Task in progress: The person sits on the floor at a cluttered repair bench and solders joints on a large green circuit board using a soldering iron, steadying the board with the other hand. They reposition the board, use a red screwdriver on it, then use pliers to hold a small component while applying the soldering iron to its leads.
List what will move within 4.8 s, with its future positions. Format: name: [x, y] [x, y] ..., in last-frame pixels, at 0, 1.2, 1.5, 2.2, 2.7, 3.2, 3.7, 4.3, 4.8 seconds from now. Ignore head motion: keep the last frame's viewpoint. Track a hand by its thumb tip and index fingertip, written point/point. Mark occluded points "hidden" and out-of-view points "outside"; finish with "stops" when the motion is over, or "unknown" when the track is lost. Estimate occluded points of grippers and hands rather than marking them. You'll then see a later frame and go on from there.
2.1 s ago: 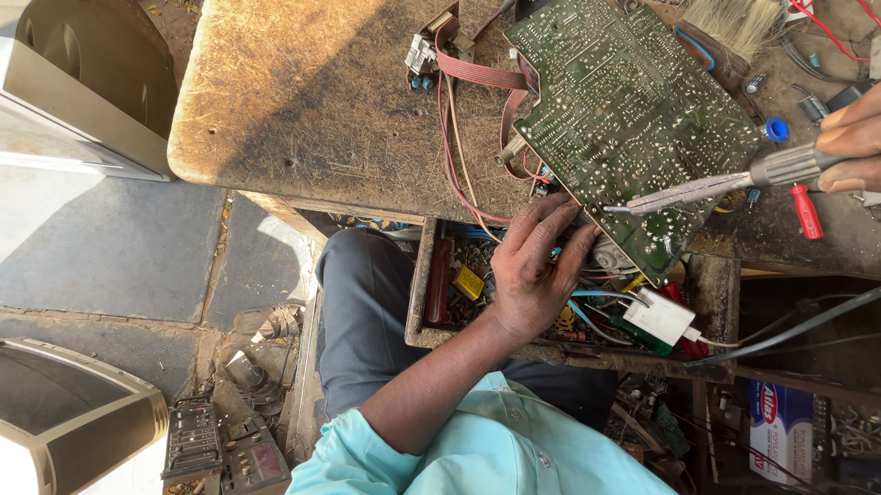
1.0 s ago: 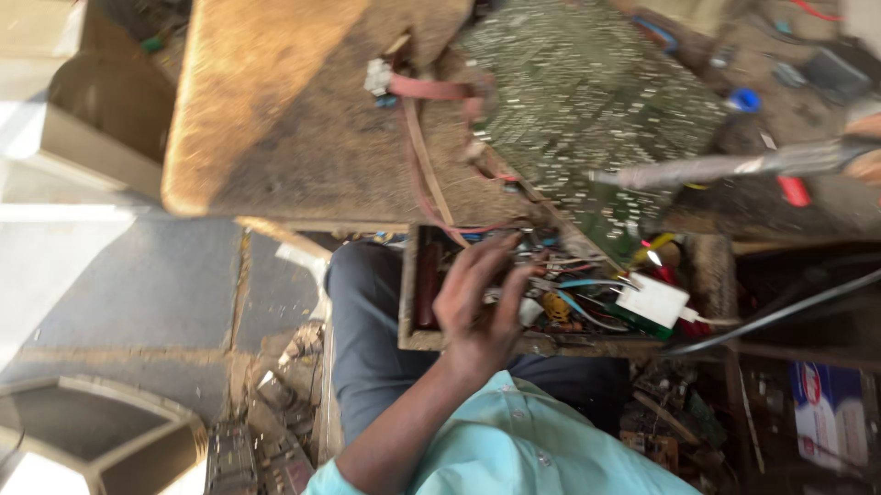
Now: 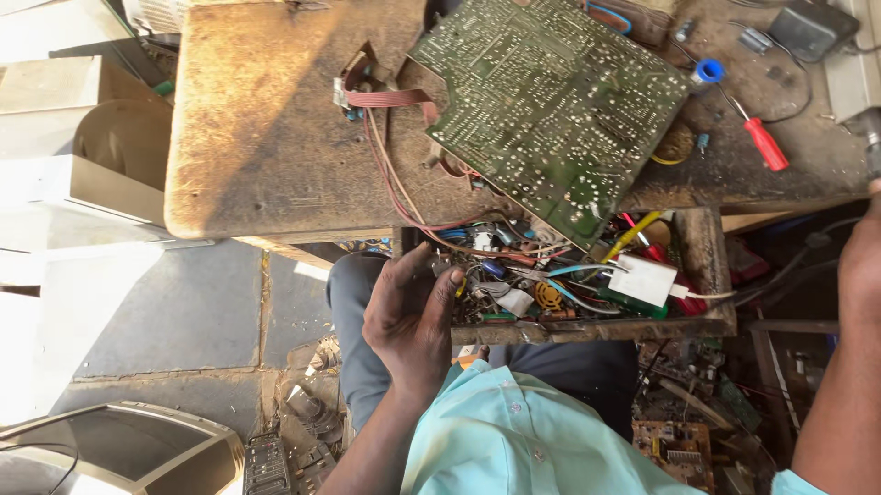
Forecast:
large green circuit board: [551, 107] outside outside outside stops
small three-legged component: hidden hidden hidden hidden [567, 37] [558, 58] [554, 46] hidden hidden
round yellow flux tin: [672, 143] [672, 143] [672, 143] [672, 143] [672, 143] [672, 143] [611, 76] [588, 95] [591, 95]
left hand: [457, 274]/[429, 246] [297, 1]/[274, 0] unknown
right hand: [868, 167]/[855, 161] outside unknown

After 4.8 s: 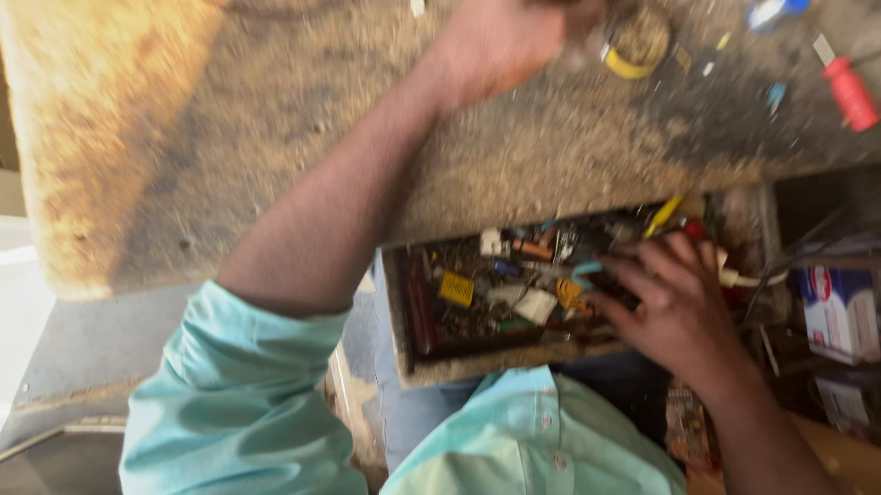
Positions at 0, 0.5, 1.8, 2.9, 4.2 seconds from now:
small three-legged component: hidden [601, 32] [636, 73] [633, 85] [645, 85]
needle-nose pliers with light blue handles: [581, 272] [664, 281] [616, 190] [615, 194] [621, 204]
left hand: [578, 29]/[591, 24] [608, 12]/outside [619, 55]/[683, 28] [621, 67]/[675, 49] [635, 69]/[675, 48]
right hand: [594, 302]/[599, 263] [684, 297]/[681, 283] [637, 213]/[599, 176] [639, 215]/[599, 179] [644, 218]/[600, 186]

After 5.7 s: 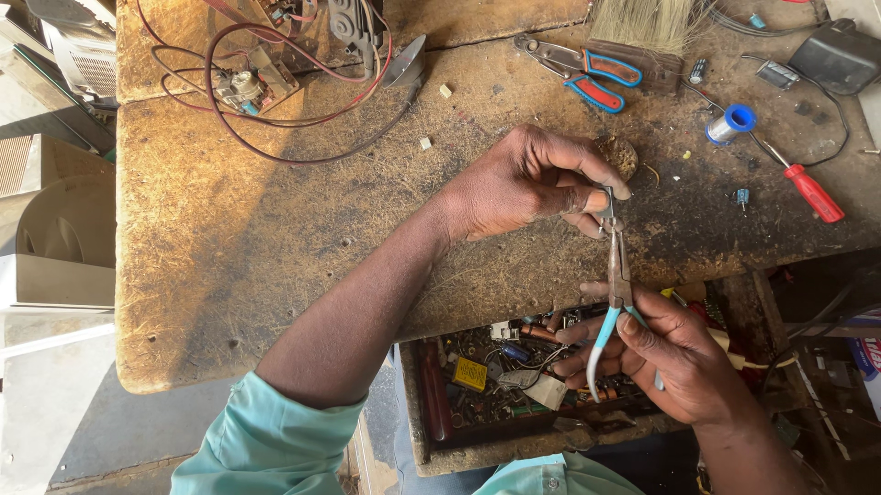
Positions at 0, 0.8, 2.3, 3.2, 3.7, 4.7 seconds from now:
small three-legged component: [608, 209] [609, 212] [601, 190] [598, 164] [596, 139] [595, 145]
round yellow flux tin: [615, 158] [615, 158] [615, 158] [644, 188] [628, 151] [617, 164]
needle-nose pliers with light blue handles: [619, 297] [621, 298] [605, 344] [550, 355] stops
left hand: [604, 204]/[628, 194] [605, 205]/[627, 197] [588, 184]/[620, 164] [582, 162]/[600, 137] [588, 158]/[594, 133] [599, 161]/[602, 137]
right hand: [627, 316]/[587, 289] [632, 319]/[590, 295] [607, 359]/[585, 324] [599, 195]/[641, 144] [605, 183]/[658, 132] [601, 191]/[642, 147]

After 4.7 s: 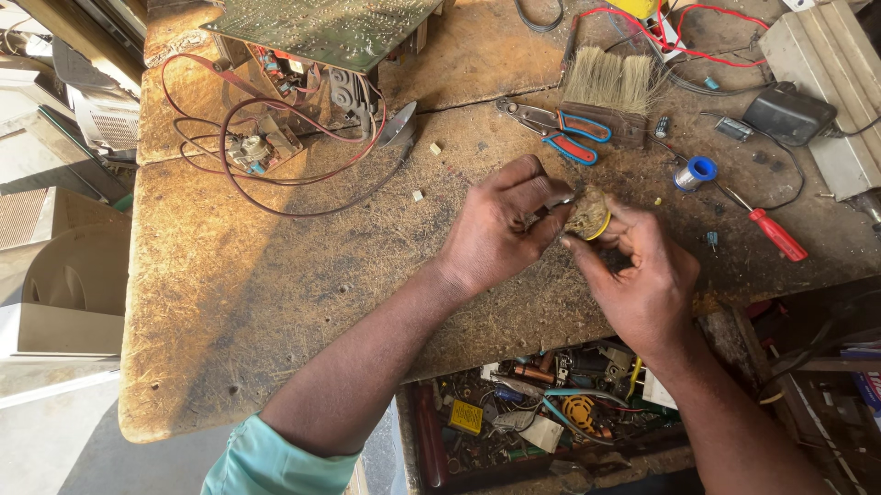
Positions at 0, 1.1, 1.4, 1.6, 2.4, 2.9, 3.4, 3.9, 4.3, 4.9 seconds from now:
soldering iron: hidden outside [879, 239] [848, 253] [738, 307] [714, 301] [710, 301] stops
small three-legged component: [563, 201] [561, 234] [557, 238] [556, 241] [561, 251] stops
left hand: [568, 215]/[568, 194] [556, 221]/[576, 213] [558, 226]/[572, 219] [557, 229]/[567, 222] [564, 235]/[577, 228] [566, 240]/[578, 234] [565, 240]/[579, 233] [565, 241]/[583, 230] [566, 241]/[583, 233] [558, 250]/[581, 230]
right hand: [574, 240]/[606, 201] outside outside unknown

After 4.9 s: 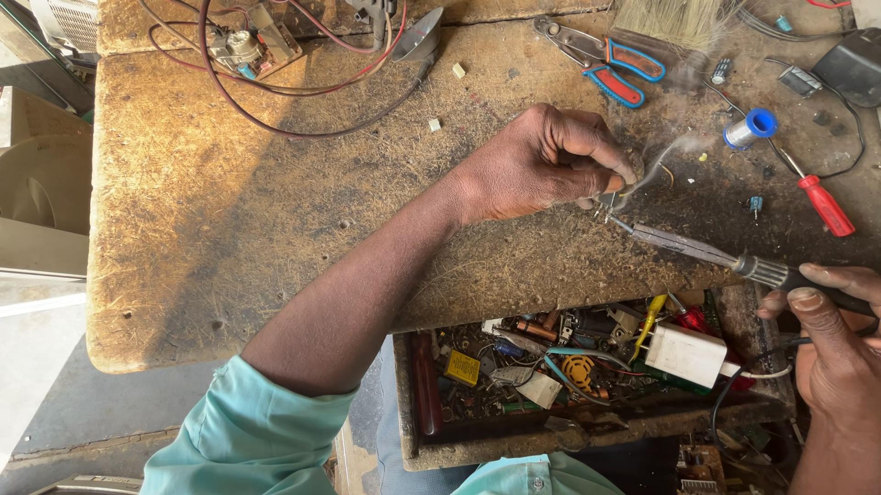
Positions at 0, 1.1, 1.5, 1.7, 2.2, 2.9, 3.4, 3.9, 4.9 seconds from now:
soldering iron: [741, 265] [776, 274] [784, 266] [830, 281] [726, 290] [711, 281] [711, 279] [717, 275] [717, 254]
small three-legged component: [607, 202] [617, 174] [608, 170] [602, 177] [597, 197] [588, 206] [583, 214] [578, 215] [575, 215]
left hand: [603, 199]/[638, 176] [606, 161]/[629, 153] [607, 157]/[628, 147] [604, 165]/[620, 159] [605, 186]/[620, 170] [609, 197]/[618, 182] [602, 200]/[609, 187] [603, 200]/[607, 188] [611, 209]/[603, 195]
right hand: [806, 299]/[817, 290] [847, 316]/[844, 304] [870, 342]/outside [879, 340]/outside [792, 324]/[792, 320] [775, 310]/[775, 306] [771, 306]/[783, 302] [779, 296]/[786, 289] [788, 270]/[785, 263]

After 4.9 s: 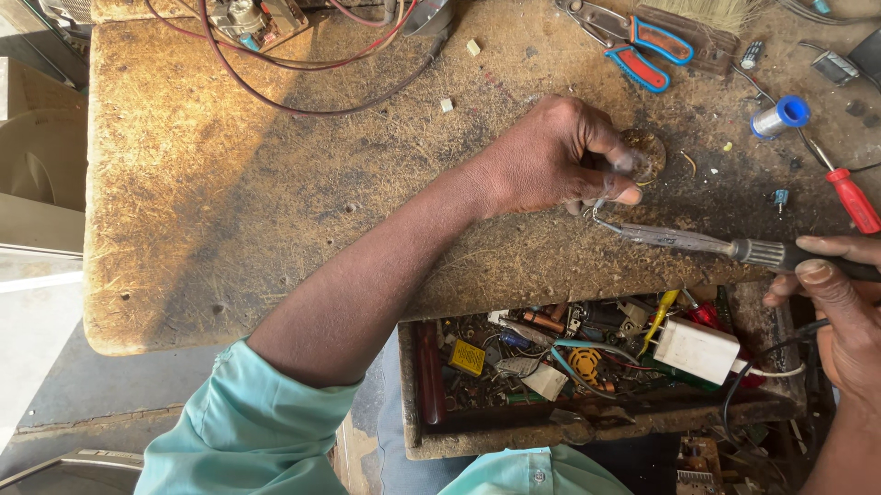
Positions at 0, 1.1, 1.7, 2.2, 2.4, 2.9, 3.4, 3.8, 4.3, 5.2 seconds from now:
small three-legged component: [595, 203] [595, 203] [600, 205] [599, 200] [599, 200] [593, 198] [602, 200] [601, 197] [602, 200] [612, 197]
left hand: [634, 198]/[626, 184] [631, 198]/[625, 183] [633, 202]/[609, 184] [628, 191]/[602, 178] [615, 184]/[605, 175] [580, 193]/[616, 191] [583, 201]/[605, 195] [584, 200]/[607, 192] [591, 201]/[609, 191] [597, 189]/[609, 185]
right hand: [812, 267]/[809, 259] [806, 274]/[801, 268] [817, 274]/[809, 269] [823, 288]/[823, 281] [818, 289]/[816, 282] [815, 292]/[813, 284] [818, 292]/[818, 283] [811, 291]/[813, 282] [808, 294]/[810, 286] [825, 276]/[821, 265]

